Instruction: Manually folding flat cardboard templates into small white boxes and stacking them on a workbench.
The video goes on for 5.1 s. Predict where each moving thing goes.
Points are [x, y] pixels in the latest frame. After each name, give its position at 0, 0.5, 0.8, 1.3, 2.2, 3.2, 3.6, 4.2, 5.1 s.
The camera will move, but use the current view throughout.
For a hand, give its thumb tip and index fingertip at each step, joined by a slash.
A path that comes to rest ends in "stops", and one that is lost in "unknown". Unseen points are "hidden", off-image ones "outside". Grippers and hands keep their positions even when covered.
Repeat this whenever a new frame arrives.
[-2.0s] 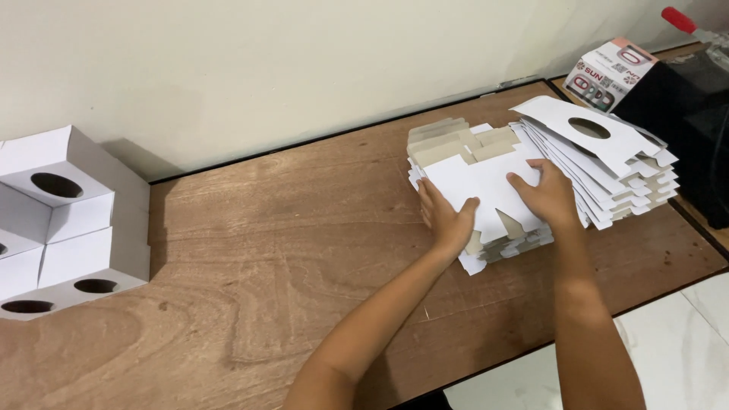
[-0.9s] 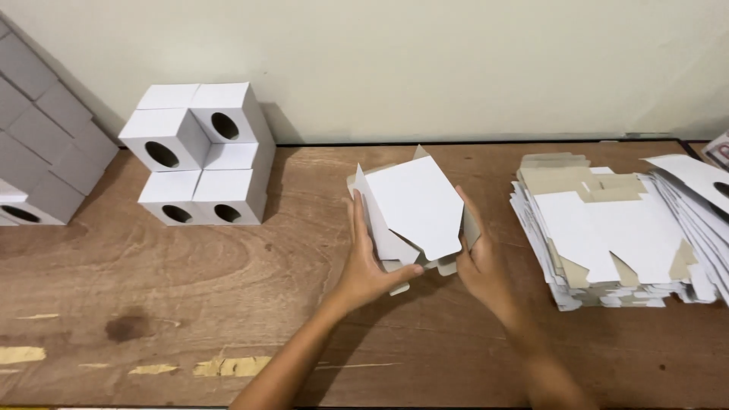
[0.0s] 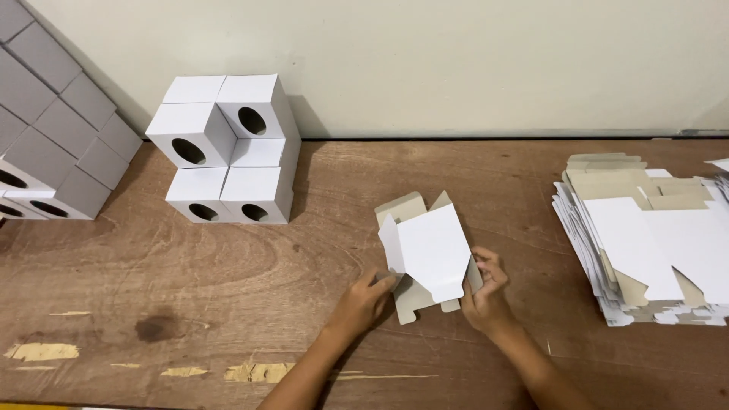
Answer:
white cardboard box template: [428, 253] [421, 249] [424, 239] [420, 240] [415, 244] [426, 252] [429, 255] [430, 256] [433, 288]
left hand: [390, 288]/[397, 281] [382, 276]/[388, 274] [377, 273]/[390, 260] [386, 271]/[382, 259] [399, 282]/[382, 260] [395, 279]/[399, 276] [389, 278]/[395, 288] [410, 294]/[357, 273] [421, 295]/[421, 282]
right hand: [467, 275]/[479, 266] [469, 270]/[459, 269] [473, 270]/[463, 248] [452, 276]/[457, 258] [448, 277]/[447, 270] [445, 282]/[441, 275] [448, 287]/[449, 281] [449, 282]/[438, 280] [448, 310]/[461, 300]

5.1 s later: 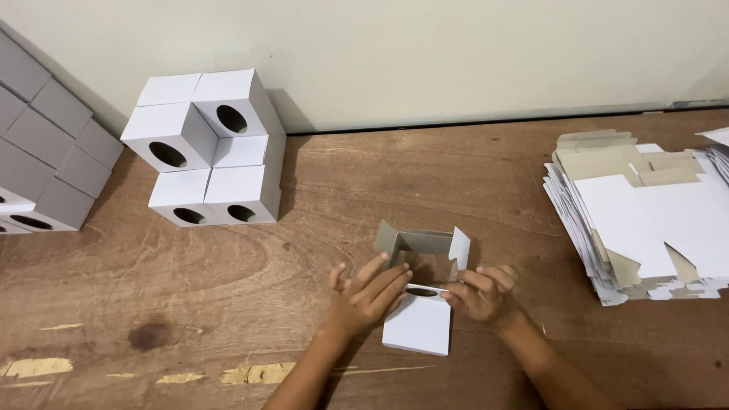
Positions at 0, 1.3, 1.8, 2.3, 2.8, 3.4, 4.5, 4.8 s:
left hand: [410, 287]/[409, 274] [406, 289]/[403, 285] [404, 288]/[403, 293] [406, 287]/[394, 300] [407, 288]/[403, 291] [404, 287]/[405, 289] stops
right hand: [440, 300]/[452, 289] [427, 283]/[431, 282] [416, 288]/[418, 283] [415, 288]/[424, 284] [420, 287]/[429, 286] [420, 287]/[423, 285] [417, 290]/[421, 281] [415, 286]/[418, 279]

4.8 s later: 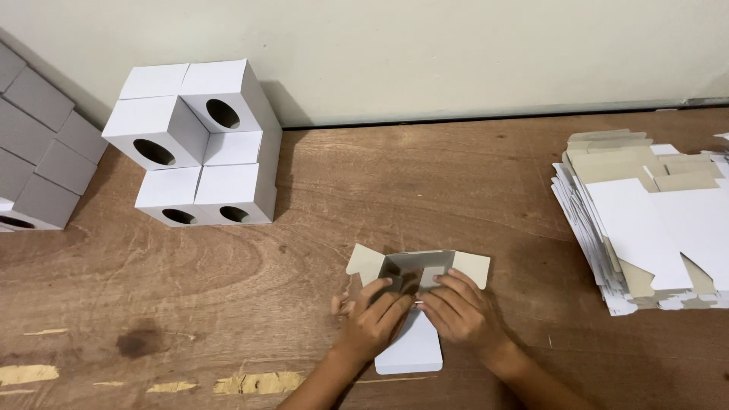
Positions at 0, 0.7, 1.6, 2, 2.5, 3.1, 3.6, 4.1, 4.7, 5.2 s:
white cardboard box template: [415, 297] [409, 297] [401, 300] [399, 299] [400, 299] [407, 299] stops
right hand: [418, 301]/[421, 294] [420, 306]/[415, 285] [422, 312]/[432, 306] [422, 307]/[430, 303] [420, 309]/[431, 304] [419, 319]/[429, 301] [420, 313]/[432, 305] [418, 311]/[435, 306] [419, 309]/[432, 303] [422, 309]/[431, 299]

